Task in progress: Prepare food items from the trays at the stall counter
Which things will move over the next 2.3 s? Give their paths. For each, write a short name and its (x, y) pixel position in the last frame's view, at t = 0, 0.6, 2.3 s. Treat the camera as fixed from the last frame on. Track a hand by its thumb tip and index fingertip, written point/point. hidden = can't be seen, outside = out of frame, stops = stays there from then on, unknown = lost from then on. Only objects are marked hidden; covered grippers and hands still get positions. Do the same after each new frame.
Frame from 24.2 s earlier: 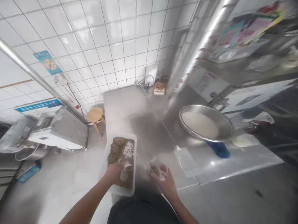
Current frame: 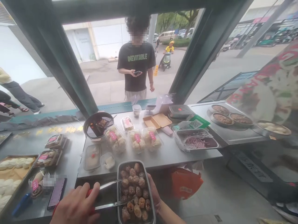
metal tongs with red handle: (103, 196) (104, 181) (132, 163)
metal container of brown dates: (135, 194) (145, 189) (162, 184)
left hand: (89, 204)/(100, 185) (95, 186)/(97, 177) (141, 165)/(135, 164)
right hand: (143, 171)/(124, 178) (150, 167)/(135, 177) (183, 189)/(161, 170)

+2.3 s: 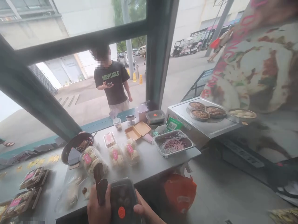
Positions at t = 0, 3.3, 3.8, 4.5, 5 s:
metal tongs with red handle: (101, 185) (167, 179) (149, 195) (105, 197) (86, 207)
metal container of brown dates: (123, 204) (155, 162) stops
metal container of chopped green pieces: (156, 118) (215, 204) (181, 207) (134, 212) (123, 222)
clear lid with orange valve: (122, 202) (154, 161) stops
left hand: (108, 186)/(105, 186) (155, 167)/(160, 167) (144, 198)/(142, 174) (105, 198)/(108, 195) (84, 208)/(89, 207)
right hand: (138, 205)/(125, 187) (237, 189)/(216, 190) unknown

